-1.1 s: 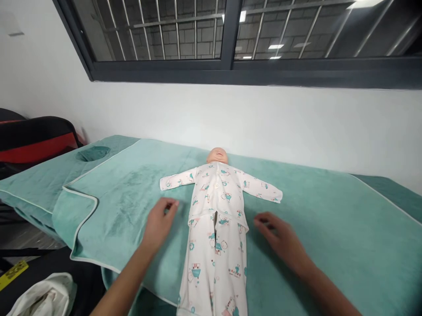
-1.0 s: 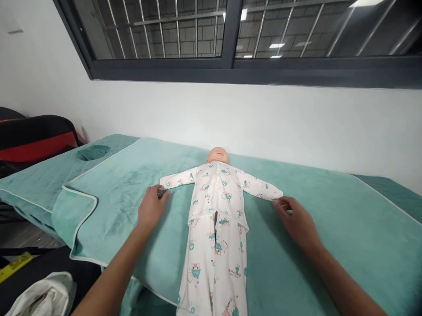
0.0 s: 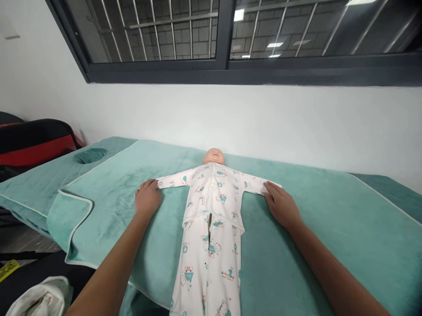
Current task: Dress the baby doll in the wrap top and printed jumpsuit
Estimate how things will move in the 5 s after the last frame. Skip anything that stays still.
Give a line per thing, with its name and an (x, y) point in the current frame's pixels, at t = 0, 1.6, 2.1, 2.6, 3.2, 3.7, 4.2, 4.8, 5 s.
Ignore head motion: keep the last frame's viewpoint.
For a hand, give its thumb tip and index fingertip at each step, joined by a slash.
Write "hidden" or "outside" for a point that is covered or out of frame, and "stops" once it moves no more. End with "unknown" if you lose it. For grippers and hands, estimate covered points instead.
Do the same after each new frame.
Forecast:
white baby top with teal print: (214, 190) (219, 176) (219, 176) (219, 176) (219, 176) (219, 176) (217, 178) stops
cream wrap top: (43, 298) (43, 298) (40, 272) (36, 236) (335, 176) (310, 211) stops
cream printed jumpsuit: (36, 305) (36, 305) (42, 282) (50, 253) (349, 211) (291, 215) stops
left hand: (155, 190)/(160, 181) (132, 249)/(131, 236) unknown
right hand: (267, 193)/(263, 184) (250, 195)/(251, 193) (248, 196)/(250, 194) (189, 244)/(197, 200) (330, 193)/(345, 171) (250, 170)/(249, 165) (219, 155)/(221, 160) (222, 162)/(224, 167) (218, 165)/(220, 167)

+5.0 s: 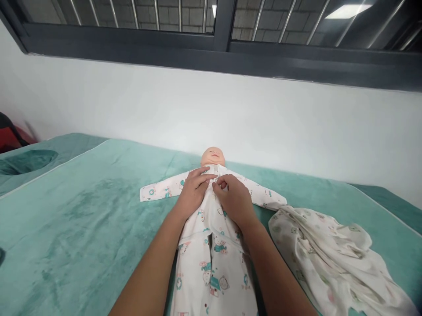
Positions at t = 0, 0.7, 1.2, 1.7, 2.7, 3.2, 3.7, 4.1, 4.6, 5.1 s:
baby doll: (212, 198) (212, 198) (212, 198) (212, 198) (212, 198) (212, 198) (215, 195) (214, 195) (224, 197) (218, 201)
white baby top with teal print: (212, 202) (213, 202) (209, 203) (210, 207) (228, 189) (236, 202) (181, 201) (180, 204) (185, 207) (182, 211)
left hand: (206, 180)/(217, 178) (205, 180)/(215, 181) (214, 197)/(216, 193) (214, 197)/(216, 197) (194, 172)/(193, 176) (164, 168)/(164, 165) (173, 175)/(180, 171) (171, 176)/(178, 172) (168, 179)/(176, 174) (168, 182)/(174, 174)
right hand: (216, 184)/(218, 188) (221, 181)/(222, 185) (213, 204)/(223, 213) (221, 200)/(222, 208) (251, 189)/(252, 196) (275, 205)/(275, 205) (194, 178)/(190, 174) (183, 185)/(184, 184) (193, 175)/(189, 170) (185, 178)/(183, 172)

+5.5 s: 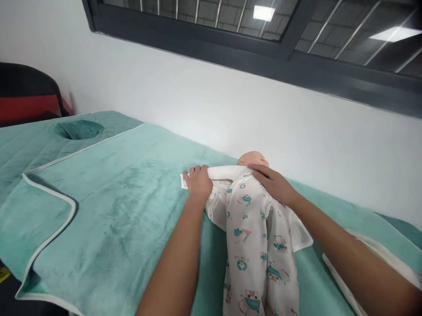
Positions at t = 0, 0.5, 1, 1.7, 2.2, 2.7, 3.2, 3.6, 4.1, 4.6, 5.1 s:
baby doll: (255, 198) (252, 197) (247, 187) (235, 179) (230, 181) (238, 190) stops
white baby top with teal print: (218, 200) (302, 211) (299, 226) (295, 222) (295, 222) (301, 232) stops
white baby pants with teal print: (259, 250) (259, 250) (259, 250) (259, 250) (259, 250) (259, 250) (259, 250) (259, 250) (259, 250) (247, 264) (250, 269)
left hand: (204, 177)/(208, 171) (225, 178)/(228, 167) (282, 202)/(279, 193) (269, 184)/(269, 176) (266, 182)/(266, 174) (259, 179)/(255, 174) (252, 185)/(244, 176) (253, 186)/(245, 183) (254, 187)/(244, 188) (254, 188)/(245, 190) (250, 190)/(236, 203)
right hand: (255, 174)/(249, 168) (286, 198)/(284, 190) (297, 200)/(290, 192) (304, 200)/(298, 193) (308, 200)/(307, 193) (293, 197)/(287, 187) (266, 207)/(263, 193) (267, 208)/(268, 205) (266, 208)/(269, 210) (268, 208)/(271, 212) (272, 215)/(278, 220)

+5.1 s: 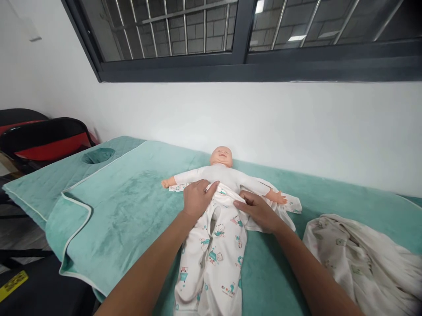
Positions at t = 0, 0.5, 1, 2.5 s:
white baby pants with teal print: (213, 250) (210, 267) (208, 277) outside
left hand: (216, 183)/(206, 196) (200, 218)/(196, 215) (192, 258)/(185, 240) outside
right hand: (234, 203)/(244, 208) (230, 218)/(238, 224) (227, 258)/(230, 253) outside

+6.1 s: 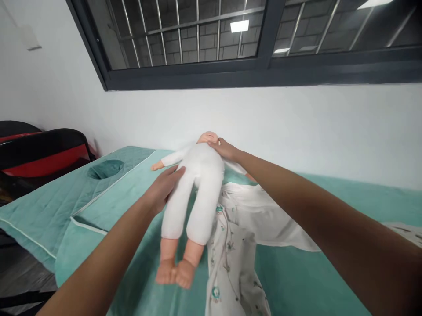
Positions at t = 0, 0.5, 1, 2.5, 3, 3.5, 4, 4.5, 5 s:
baby doll: (200, 171) (181, 177) stops
white baby pants with teal print: (232, 268) (232, 268) (234, 291) hidden hidden hidden hidden hidden hidden
cream wrap top: (405, 233) (405, 233) (405, 233) (405, 233) (405, 233) (405, 233) outside (382, 278) (387, 264)
right hand: (207, 141)/(208, 140) (196, 156)/(199, 154) (265, 208)/(263, 203) outside outside outside outside outside outside

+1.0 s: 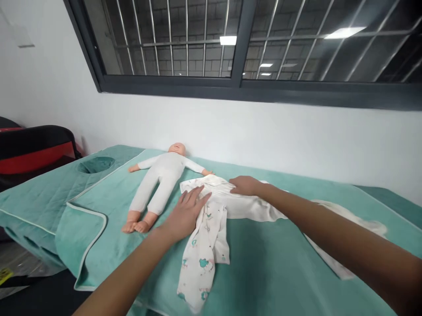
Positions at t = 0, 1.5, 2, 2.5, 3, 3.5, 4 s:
white baby top with teal print: (231, 202) hidden hidden outside stops
cream wrap top: (346, 221) (346, 221) (346, 221) (346, 221) (413, 246) (339, 249) (331, 234)
cream printed jumpsuit: (333, 255) (333, 255) (333, 255) (333, 255) (342, 226) (250, 268) (241, 263)
right hand: (230, 191)/(231, 189) (230, 255)/(221, 251) (238, 264)/(231, 263) (332, 257)/(331, 251) (339, 223)/(328, 223) (290, 264)/(282, 245) (368, 222)/(355, 215)

